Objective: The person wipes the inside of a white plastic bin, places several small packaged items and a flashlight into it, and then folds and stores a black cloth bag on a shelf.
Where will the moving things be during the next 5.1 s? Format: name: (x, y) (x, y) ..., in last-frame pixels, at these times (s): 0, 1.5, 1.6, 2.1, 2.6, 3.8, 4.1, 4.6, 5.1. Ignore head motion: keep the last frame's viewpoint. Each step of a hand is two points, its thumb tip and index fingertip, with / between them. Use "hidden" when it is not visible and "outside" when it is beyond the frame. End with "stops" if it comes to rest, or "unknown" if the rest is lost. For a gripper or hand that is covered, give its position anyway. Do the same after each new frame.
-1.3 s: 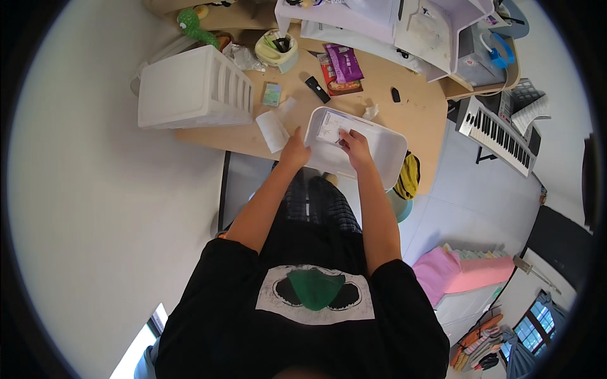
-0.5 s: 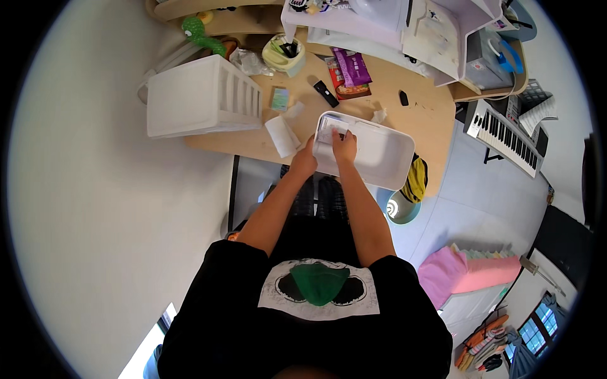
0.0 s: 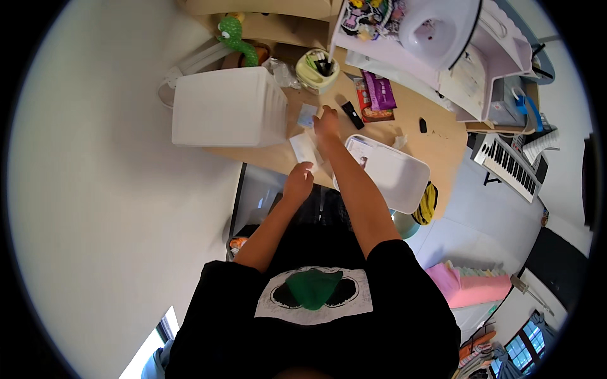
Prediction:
small holographic card box: (307, 115) (359, 157) (358, 155) stops
purple and red snack packets: (377, 96) (377, 96) (377, 96) (377, 96) (374, 98) (381, 99) (407, 142) (414, 181) (404, 181)
left hand: (309, 172)/(309, 165) (331, 174)/(329, 166) (329, 178)/(327, 169) (340, 174)/(339, 152) (358, 172)/(360, 158) (358, 172)/(358, 158) (365, 161)/(362, 148) (391, 179)/(391, 173) (382, 177)/(383, 175)
right hand: (313, 118)/(321, 106) (356, 152)/(358, 156) (357, 151)/(359, 150) (362, 161)/(363, 155) (388, 104)/(393, 110) (390, 109)/(388, 105) (414, 159)/(410, 152) (405, 203)/(408, 197) (412, 219)/(414, 216)

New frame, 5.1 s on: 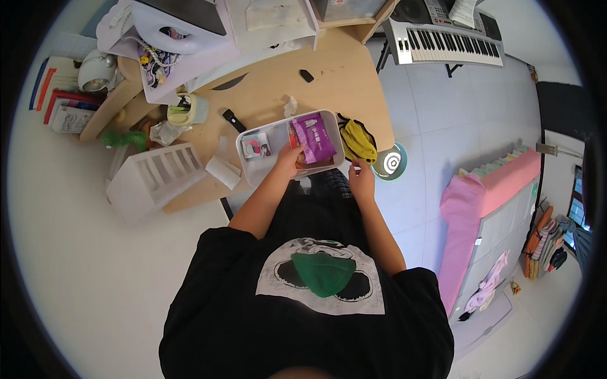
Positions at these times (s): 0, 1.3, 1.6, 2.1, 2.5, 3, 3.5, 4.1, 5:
white plastic bin: (289, 148) (289, 148) (289, 148) (289, 148) (289, 148) (294, 145) (287, 153) (268, 158) (271, 159)
purple and red snack packets: (311, 140) (301, 161) stops
black flashlight: (234, 120) (234, 120) (234, 120) (241, 112) (284, 137) (295, 148) (276, 161) stops
left hand: (303, 146)/(304, 143) (294, 154)/(293, 143) (248, 169)/(248, 159) (246, 198)/(244, 189) (256, 177)/(249, 168) (262, 174)/(256, 165) (251, 184)/(253, 174) (226, 172)/(224, 167) (239, 171)/(233, 161)
right hand: (351, 167)/(354, 161) (335, 163)/(335, 158) (262, 134)/(263, 132) (244, 119)/(252, 112) (284, 142)/(296, 139) (295, 154)/(307, 149) (336, 150)/(349, 142) (322, 168)/(323, 160) (317, 56)/(325, 50)

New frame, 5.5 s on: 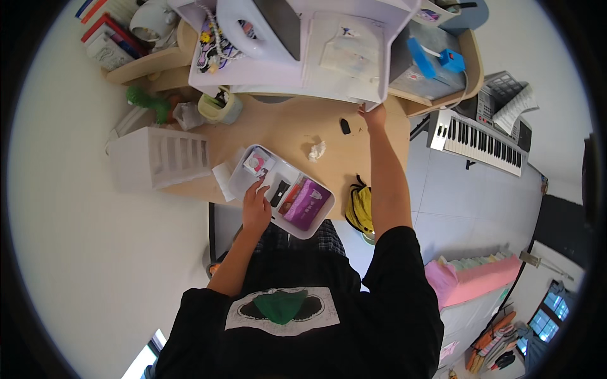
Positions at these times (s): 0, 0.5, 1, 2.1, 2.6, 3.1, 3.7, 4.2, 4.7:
white plastic bin: (282, 191) (283, 194) (280, 195) (278, 189) (269, 190) (279, 189) (282, 185) (286, 179) (279, 192)
cream mug: hidden (388, 149) (379, 160) stops
yellow and black cloth: (359, 208) (359, 208) (359, 208) (359, 208) (359, 208) (359, 208) (359, 208) (359, 225) (278, 156)
left hand: (264, 200)/(268, 187) (286, 194)/(292, 183) (277, 200)/(283, 193) (266, 221)/(266, 208) (263, 162)/(264, 144) (262, 148)/(265, 140) (258, 144)/(258, 140) (259, 139)/(261, 133) (268, 163)/(273, 139)
right hand: (368, 98)/(367, 99) (377, 166)/(377, 168) (383, 193)/(389, 189) (272, 248)/(274, 241) (290, 222)/(293, 216) (305, 206)/(308, 199) (341, 241)/(344, 236) (368, 224)/(377, 219) (295, 163)/(293, 151)

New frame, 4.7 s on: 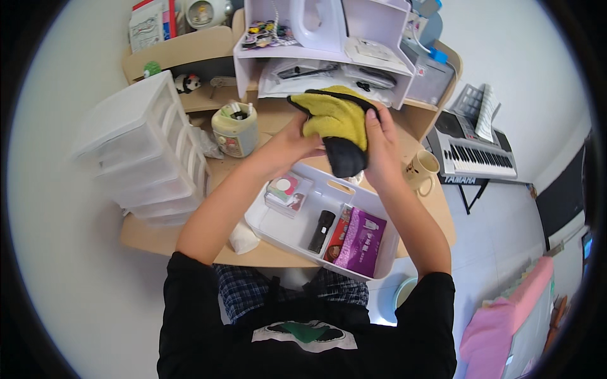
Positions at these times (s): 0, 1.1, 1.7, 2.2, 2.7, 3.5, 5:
yellow and black cloth: (337, 125) (351, 93) (330, 75) (360, 90) (350, 103) (332, 100) (340, 114)
left hand: (323, 137)/(324, 115) (292, 34)/(297, 33) (330, 31)/(337, 30) (342, 92)/(341, 47) (287, 56)/(300, 49) (256, 41)/(260, 35) (283, 53)/(292, 54)
right hand: (368, 110)/(359, 103) (415, 62)/(420, 64) (335, 94)/(336, 84) (383, 47)/(367, 47) (391, 89)/(386, 77) (429, 115)/(435, 102) (422, 88)/(411, 88)

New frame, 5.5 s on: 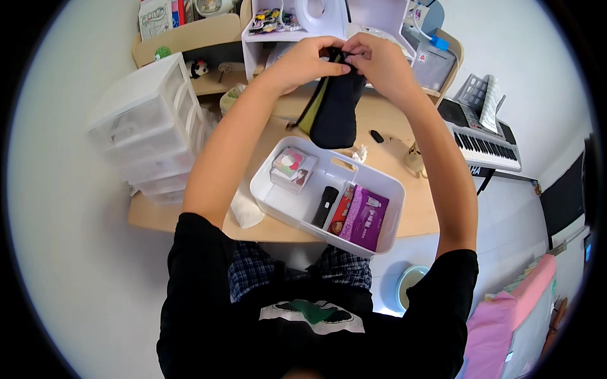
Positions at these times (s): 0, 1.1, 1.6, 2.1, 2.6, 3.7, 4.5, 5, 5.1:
yellow and black cloth: (333, 102) (340, 102) (339, 88) (329, 93) (327, 106) (377, 121) (294, 115) (260, 132) (258, 132)
yellow and blue pen holder: (232, 100) (232, 100) (232, 100) (232, 100) (232, 100) (232, 100) (234, 111) (220, 117) (218, 115)
left hand: (346, 71)/(351, 55) (308, 67)/(306, 64) (311, 38)/(315, 30) (293, 49)/(312, 53) (299, 108)/(307, 85) (322, 140)/(324, 127) (266, 132)/(251, 115) (249, 145)/(241, 134) (248, 146)/(240, 136)
right hand: (350, 59)/(346, 51) (368, 66)/(372, 58) (376, 56)/(377, 46) (350, 98)/(348, 83) (355, 119)/(348, 94) (369, 126)/(379, 105) (304, 113)/(289, 98) (267, 129)/(243, 114) (264, 130)/(242, 116)

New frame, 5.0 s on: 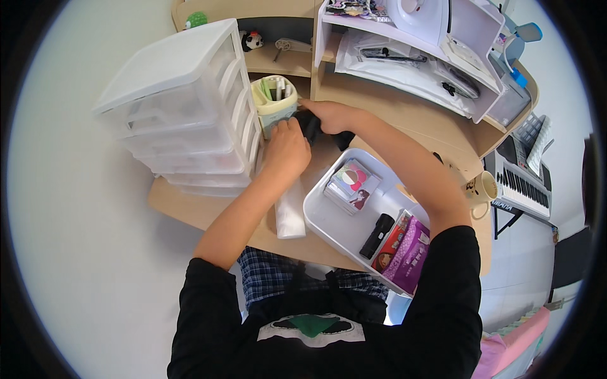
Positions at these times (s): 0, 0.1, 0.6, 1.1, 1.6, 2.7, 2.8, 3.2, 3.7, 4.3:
yellow and black cloth: (317, 127) (314, 127) (363, 94) (341, 86) (375, 90) (365, 88) (361, 89) (363, 95) (369, 97) (345, 83)
left hand: (303, 141)/(295, 127) (301, 142)/(293, 128) (325, 149)/(320, 139) (315, 158)/(308, 154) (310, 159)/(304, 154) (313, 165)/(306, 152) stops
right hand: (325, 125)/(300, 101) (322, 126)/(298, 104) (368, 98)/(360, 83) (332, 90)/(330, 76) (375, 93)/(369, 81) (365, 97)/(358, 85) (361, 98)/(354, 85) (362, 102)/(352, 90) (369, 106)/(361, 93) (343, 86)/(342, 77)

